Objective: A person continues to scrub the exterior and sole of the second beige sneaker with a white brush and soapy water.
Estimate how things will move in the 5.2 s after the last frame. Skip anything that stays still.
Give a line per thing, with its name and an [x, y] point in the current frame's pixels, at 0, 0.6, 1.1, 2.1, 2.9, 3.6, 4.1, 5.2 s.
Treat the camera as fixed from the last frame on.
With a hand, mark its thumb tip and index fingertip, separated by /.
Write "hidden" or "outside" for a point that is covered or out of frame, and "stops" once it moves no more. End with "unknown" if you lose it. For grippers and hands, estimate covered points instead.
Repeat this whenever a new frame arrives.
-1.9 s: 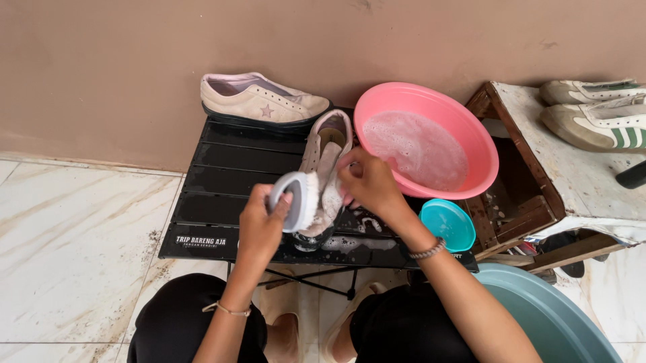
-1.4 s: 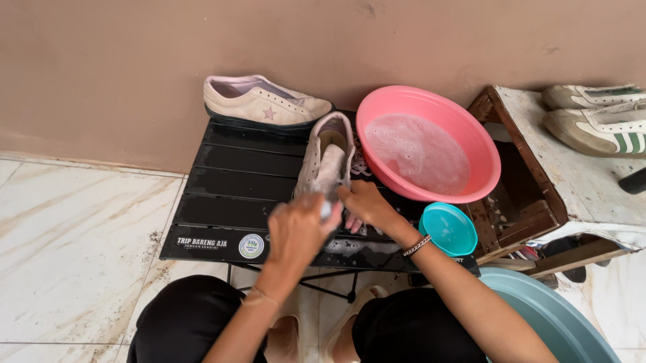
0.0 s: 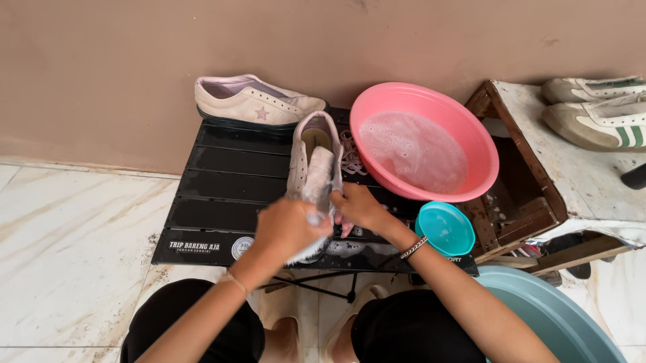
beige sneaker with star: [314, 184] [314, 186] [322, 199] [322, 202] [318, 200] stops
white scrub brush: [314, 226] [301, 211] [325, 234] [318, 228] [329, 237] [317, 220] [324, 232] [323, 233]
left hand: [331, 222]/[318, 228] [313, 210]/[293, 213] [338, 236]/[319, 232] [329, 222]/[314, 236] [349, 242]/[327, 238] [338, 229]/[316, 222] [343, 244]/[321, 239] [342, 241]/[318, 232]
right hand: [332, 195]/[332, 208] [334, 196]/[333, 208] [342, 215]/[342, 221] [342, 205]/[345, 228] [342, 207]/[343, 226] [338, 204]/[335, 214] stops

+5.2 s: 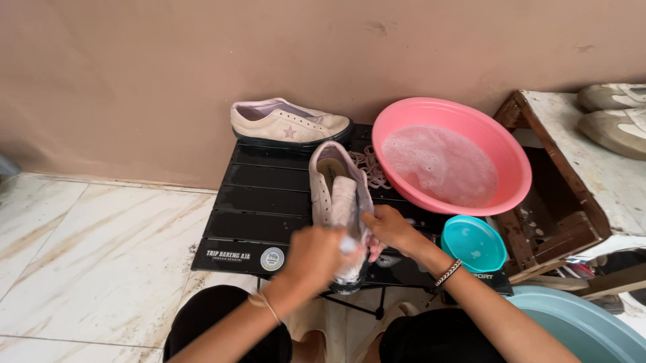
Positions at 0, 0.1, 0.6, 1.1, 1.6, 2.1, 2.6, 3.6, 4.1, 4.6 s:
white scrub brush: [347, 246] [354, 255] [344, 237] [361, 258] [334, 223] [349, 239] [364, 260] [322, 219] [314, 225] [312, 221]
left hand: [365, 254]/[343, 245] [374, 257]/[356, 259] [359, 251]/[343, 238] [377, 269]/[358, 260] [352, 232]/[331, 222] [361, 254]/[344, 245] [378, 267]/[361, 259] [336, 230]/[318, 224] [323, 212]/[307, 227] [324, 215]/[303, 234]
right hand: [362, 217]/[358, 226] [363, 215]/[364, 233] [362, 218]/[358, 225] [364, 215]/[359, 225] [365, 215]/[360, 223] [362, 214]/[358, 222] [363, 216]/[357, 224] [361, 212]/[359, 220] [341, 203]/[340, 179] [353, 191]/[354, 181]

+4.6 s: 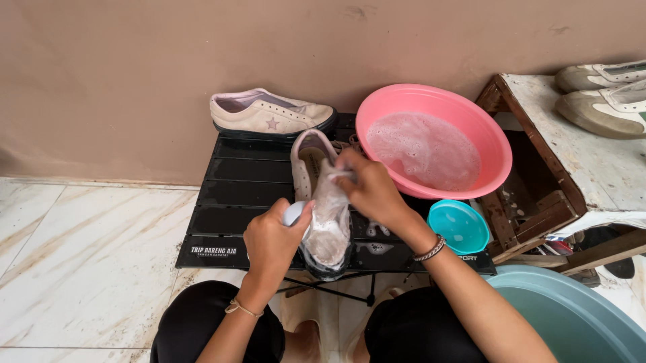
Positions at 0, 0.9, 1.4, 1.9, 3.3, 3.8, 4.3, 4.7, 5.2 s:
white scrub brush: [296, 214] [335, 224] [325, 192] [369, 218] [350, 184] [321, 230] [314, 246] [328, 230] [321, 243]
left hand: [308, 207]/[288, 228] [338, 207]/[325, 216] [337, 164]/[321, 186] [361, 200]/[360, 184] [322, 211]/[321, 212] [321, 215]/[322, 217] [322, 207]/[322, 211] stops
right hand: [336, 181]/[336, 171] [342, 172]/[343, 175] [334, 210]/[322, 176] [357, 192]/[362, 186] [337, 192]/[346, 179] [307, 241]/[316, 230] [302, 253]/[312, 247] [312, 240]/[326, 233] [306, 253]/[319, 247]

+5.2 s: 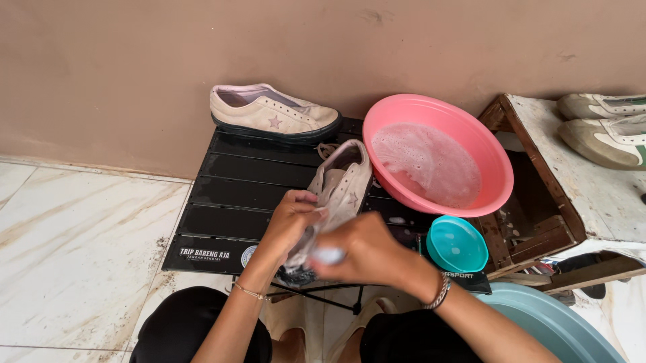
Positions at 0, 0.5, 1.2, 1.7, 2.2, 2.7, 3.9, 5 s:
beige sneaker with star: [332, 204] [321, 207] [331, 207] [322, 208] [329, 205] [319, 206] stops
white scrub brush: [327, 255] [337, 220] [322, 262] [335, 222] [317, 259] [360, 195] [343, 213] [342, 203]
left hand: [325, 214]/[324, 217] [320, 211]/[322, 214] [324, 215]/[324, 217] [320, 212]/[322, 213] [330, 217]/[326, 223] [309, 201]/[308, 206] [317, 215]/[320, 217] [309, 224]/[317, 220]
right hand: [311, 265]/[325, 259] [321, 226]/[337, 226] [305, 272]/[318, 265] [319, 231]/[329, 222] [304, 273]/[311, 261] [349, 201]/[358, 192] [333, 221]/[339, 211] [338, 212]/[340, 201]

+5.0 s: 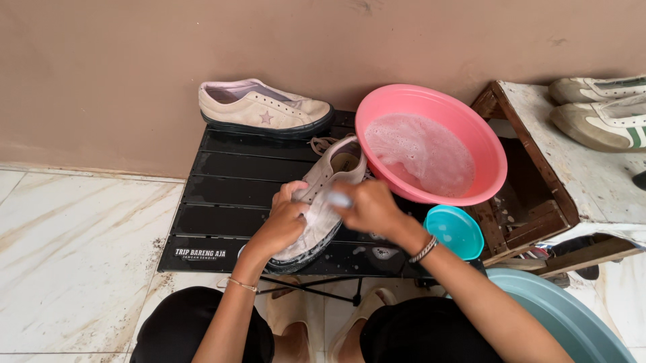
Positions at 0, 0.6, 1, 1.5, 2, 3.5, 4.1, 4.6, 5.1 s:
white scrub brush: [337, 199] [339, 192] [328, 208] [343, 186] [326, 216] [313, 240] [326, 220] [330, 219] [367, 176]
left hand: [304, 220]/[313, 216] [311, 227]/[312, 216] [311, 228]/[313, 214] [311, 227]/[313, 213] [308, 229]/[312, 217] [309, 207]/[312, 216] [310, 207]/[313, 215] [313, 212]/[315, 214] [313, 203]/[306, 194]
right hand: [333, 207]/[334, 197] [334, 199]/[338, 191] [323, 214]/[324, 203] [339, 191]/[342, 183] [312, 229]/[310, 217] [315, 252]/[303, 240] [332, 229]/[322, 215] [324, 231]/[316, 220] [356, 181]/[361, 174]

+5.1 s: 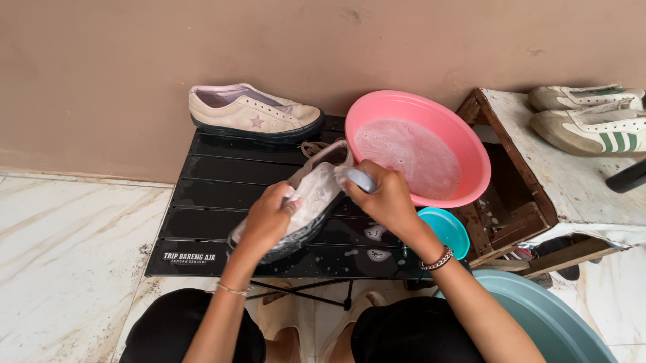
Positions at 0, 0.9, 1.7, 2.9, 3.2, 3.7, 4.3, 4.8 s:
beige sneaker with star: [305, 204] [306, 209] [287, 202] [278, 209] [280, 212] [284, 222] [285, 215] [280, 214]
white scrub brush: [355, 179] [346, 192] [405, 159] [320, 199] [322, 200] [334, 205] [322, 220] [331, 193]
left hand: [303, 206]/[296, 197] [303, 223]/[290, 209] [287, 238]/[266, 201] [283, 190]/[283, 195] [294, 195]/[291, 196] [296, 206]/[293, 211] [292, 190]/[289, 195] [290, 194]/[290, 200]
right hand: [345, 184]/[350, 177] [340, 199]/[345, 190] [398, 166]/[403, 157] [314, 206]/[312, 193] [318, 206]/[321, 197] [330, 209]/[335, 205] [315, 226]/[316, 217] [331, 201]/[333, 190]

